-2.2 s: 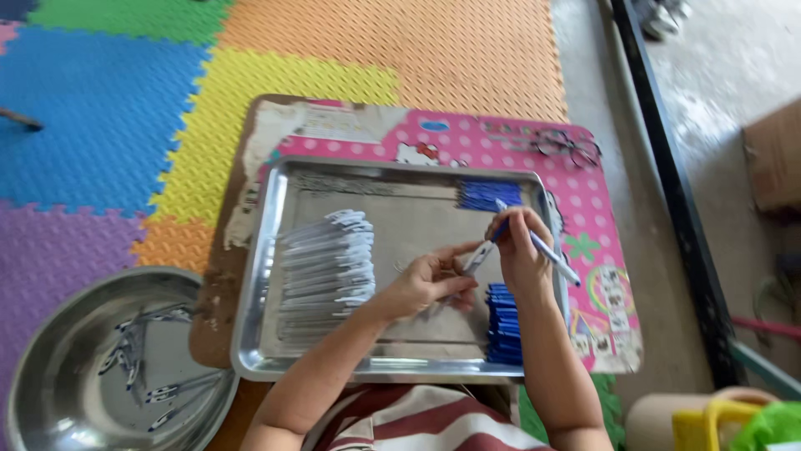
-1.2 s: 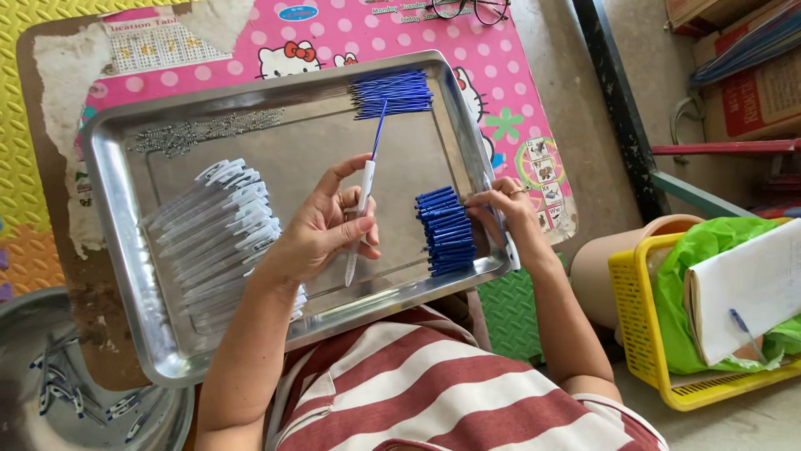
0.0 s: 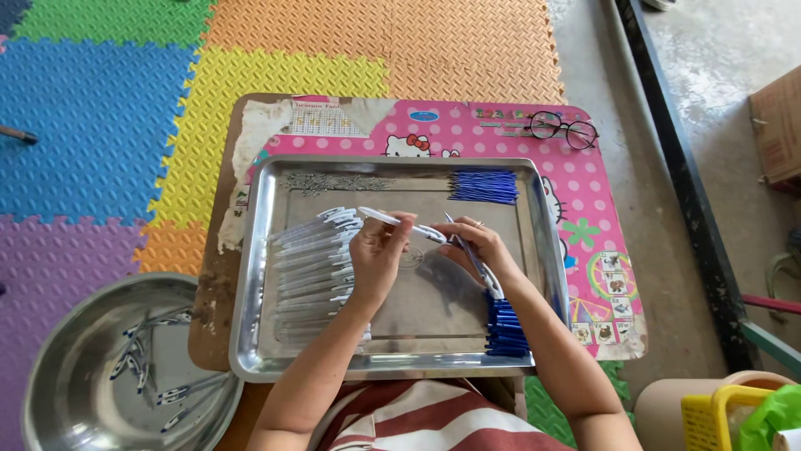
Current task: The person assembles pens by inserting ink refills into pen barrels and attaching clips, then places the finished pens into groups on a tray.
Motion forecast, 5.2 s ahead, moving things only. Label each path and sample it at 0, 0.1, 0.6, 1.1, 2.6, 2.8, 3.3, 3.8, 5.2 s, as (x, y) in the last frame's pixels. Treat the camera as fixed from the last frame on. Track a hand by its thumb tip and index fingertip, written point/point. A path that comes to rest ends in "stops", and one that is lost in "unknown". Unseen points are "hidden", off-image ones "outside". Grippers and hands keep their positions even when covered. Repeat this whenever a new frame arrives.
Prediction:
blue and white retractable pen: (476, 261) (479, 258) (479, 262) (493, 216) (367, 279) (390, 303) (419, 304) (428, 288) (498, 251)
clear pen barrel with white clip: (400, 224) (392, 222) (361, 214) (357, 211) (290, 266) hidden hidden hidden hidden
left hand: (412, 222)/(412, 217) (401, 218)/(402, 215) (360, 202)/(377, 210) (354, 203)/(370, 203) (102, 318)/(80, 283) (93, 357)/(70, 357) (215, 393)/(202, 384) (208, 385)/(210, 351) (453, 275)/(453, 240)
right hand: (439, 247)/(435, 228) (443, 243)/(435, 233) (446, 244)/(434, 237) (485, 197)/(478, 191) (335, 266)/(329, 258) (364, 288)/(361, 279) (389, 291)/(382, 276) (402, 279)/(394, 265) (457, 234)/(461, 206)

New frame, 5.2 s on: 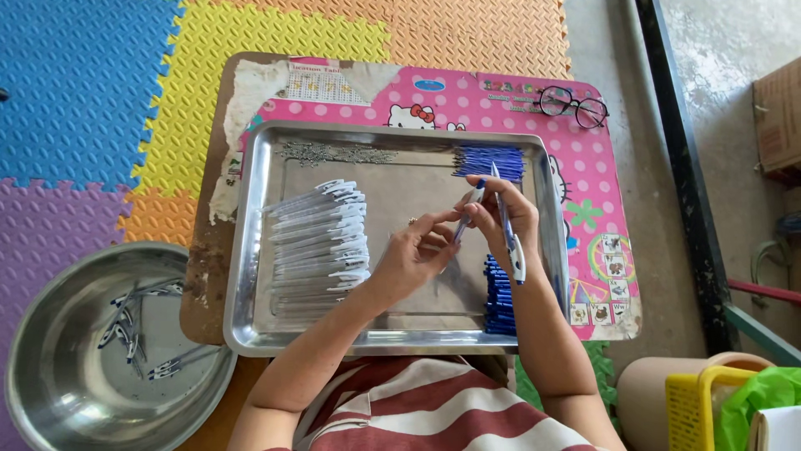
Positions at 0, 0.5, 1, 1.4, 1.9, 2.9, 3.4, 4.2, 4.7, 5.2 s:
blue and white retractable pen: (507, 225) (528, 229) (531, 232) (526, 227) (515, 210) (507, 250) (532, 219) (547, 222) (544, 235) (543, 228)
clear pen barrel with white clip: (461, 228) (450, 225) (449, 226) (448, 222) (449, 220) (444, 221) (467, 254) (463, 263) (455, 268) (450, 258)
blue pen plunger: (479, 187) (454, 175) (452, 174) (451, 172) (459, 171) (451, 164) (470, 184) (499, 216) (496, 224) (506, 216)
left hand: (459, 249)/(461, 213) (449, 247)/(461, 210) (445, 245)/(456, 209) (447, 243)/(450, 204) (454, 241)/(450, 206) (447, 238)/(447, 206) (463, 272)/(478, 248) (454, 280)/(475, 258) (447, 284)/(472, 265) (444, 277)/(467, 254)
right hand: (465, 207)/(471, 178) (492, 209)/(494, 193) (475, 224)/(476, 216) (470, 219)/(471, 213) (481, 214)/(477, 204) (460, 223)/(462, 217) (501, 195)/(487, 204) (509, 188)/(498, 200) (496, 213)/(491, 217) (487, 212)/(492, 203)

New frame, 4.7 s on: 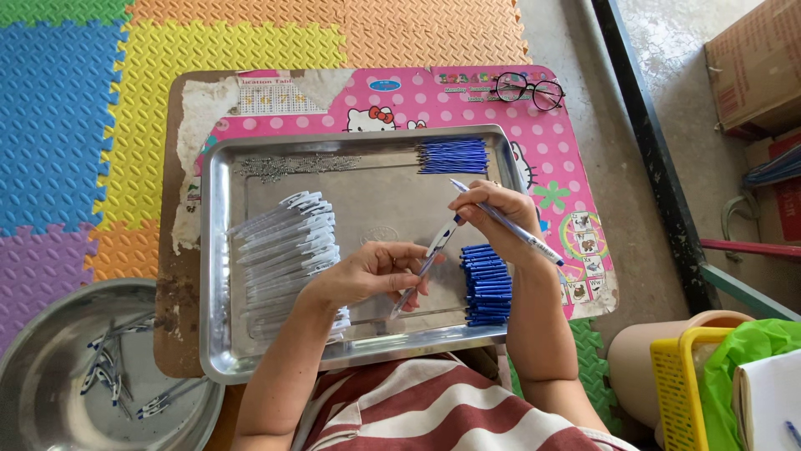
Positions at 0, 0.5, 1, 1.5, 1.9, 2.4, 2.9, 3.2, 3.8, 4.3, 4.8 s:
blue and white retractable pen: (507, 223) (506, 216) (555, 195) (573, 197) (542, 292) (524, 261) (443, 214) (438, 224) (439, 222) (442, 224) (476, 201)
clear pen barrel with white clip: (424, 267) (419, 257) (422, 264) (415, 278) (410, 245) (411, 250) (363, 197) (332, 194) (289, 201) hidden hidden
blue pen plunger: (459, 218) (468, 208) (477, 199) (504, 190) (492, 270) hidden hidden hidden hidden hidden hidden
blue ink refill: hidden hidden hidden hidden hidden hidden hidden (379, 214) (392, 211) (407, 209) (442, 170)
left hand: (417, 284)/(441, 261) (414, 276)/(435, 251) (417, 277)/(437, 253) (414, 292)/(446, 243) (410, 256)/(420, 199) (412, 264)/(427, 215) (355, 195)/(359, 181) (322, 188)/(326, 183) (268, 186)/(275, 180) (377, 224)/(376, 221) (265, 156)/(265, 153)
right hand: (458, 206)/(454, 211) (450, 206)/(454, 197) (490, 172)/(501, 164) (527, 171)/(532, 170) (515, 273)/(511, 268) (488, 227)/(474, 220) (402, 209)/(396, 207) (397, 221)/(395, 213) (403, 216)/(401, 212) (418, 211)/(414, 208) (451, 179)/(448, 174)

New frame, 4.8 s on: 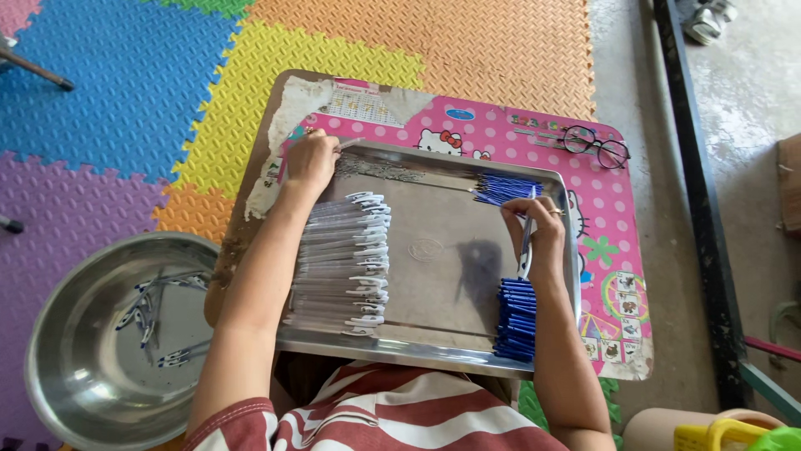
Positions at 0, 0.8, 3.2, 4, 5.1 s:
blue and white retractable pen: (527, 236) (495, 229) outside (523, 238) (527, 245)
clear pen barrel with white clip: hidden hidden hidden (464, 246) (455, 227)
left hand: (336, 156)/(336, 153) (361, 216)/(343, 209) (307, 233)/(283, 209) (468, 258)/(463, 245) (453, 238)/(460, 209)
right hand: (507, 210)/(506, 205) (459, 212)/(456, 196) outside (481, 211)/(487, 204) (466, 229)/(472, 219)

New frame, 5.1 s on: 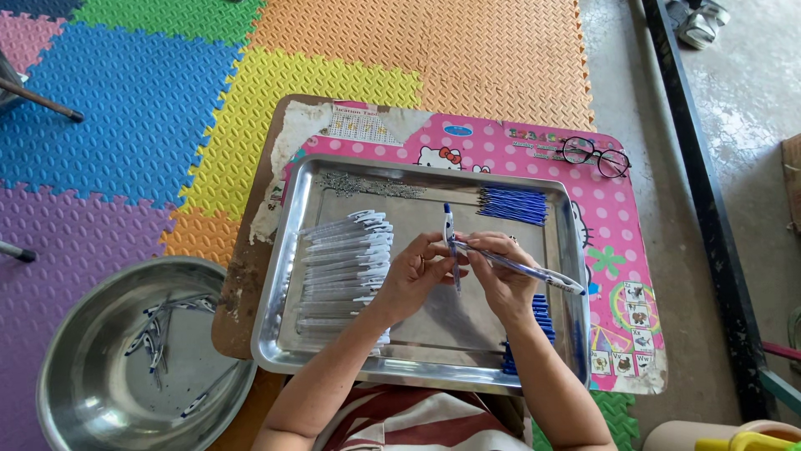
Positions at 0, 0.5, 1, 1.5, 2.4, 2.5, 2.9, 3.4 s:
blue and white retractable pen: (523, 268) (518, 249) (520, 247) (534, 259) (605, 264) (744, 340) (582, 343) (567, 327)
clear pen barrel with white clip: (453, 251) (452, 253) (451, 254) (466, 271) (454, 306) (451, 306) (449, 298) (453, 306)
blue pen plunger: (447, 209) (455, 208) (460, 204) (489, 231) (553, 218) (772, 331) (536, 302) (528, 298)
left hand: (451, 262)/(458, 233) (455, 263)/(455, 237) (456, 265)/(453, 241) (462, 279)/(473, 258) (452, 318)/(479, 255) (452, 316)/(477, 253) (447, 306)/(471, 241) (454, 309)/(480, 251)
right hand: (463, 254)/(469, 243) (473, 244)/(474, 240) (473, 242)/(474, 236) (512, 229)/(496, 221) (578, 240)/(587, 223) (613, 272)/(629, 254) (560, 310)/(557, 304) (546, 302)/(544, 299)

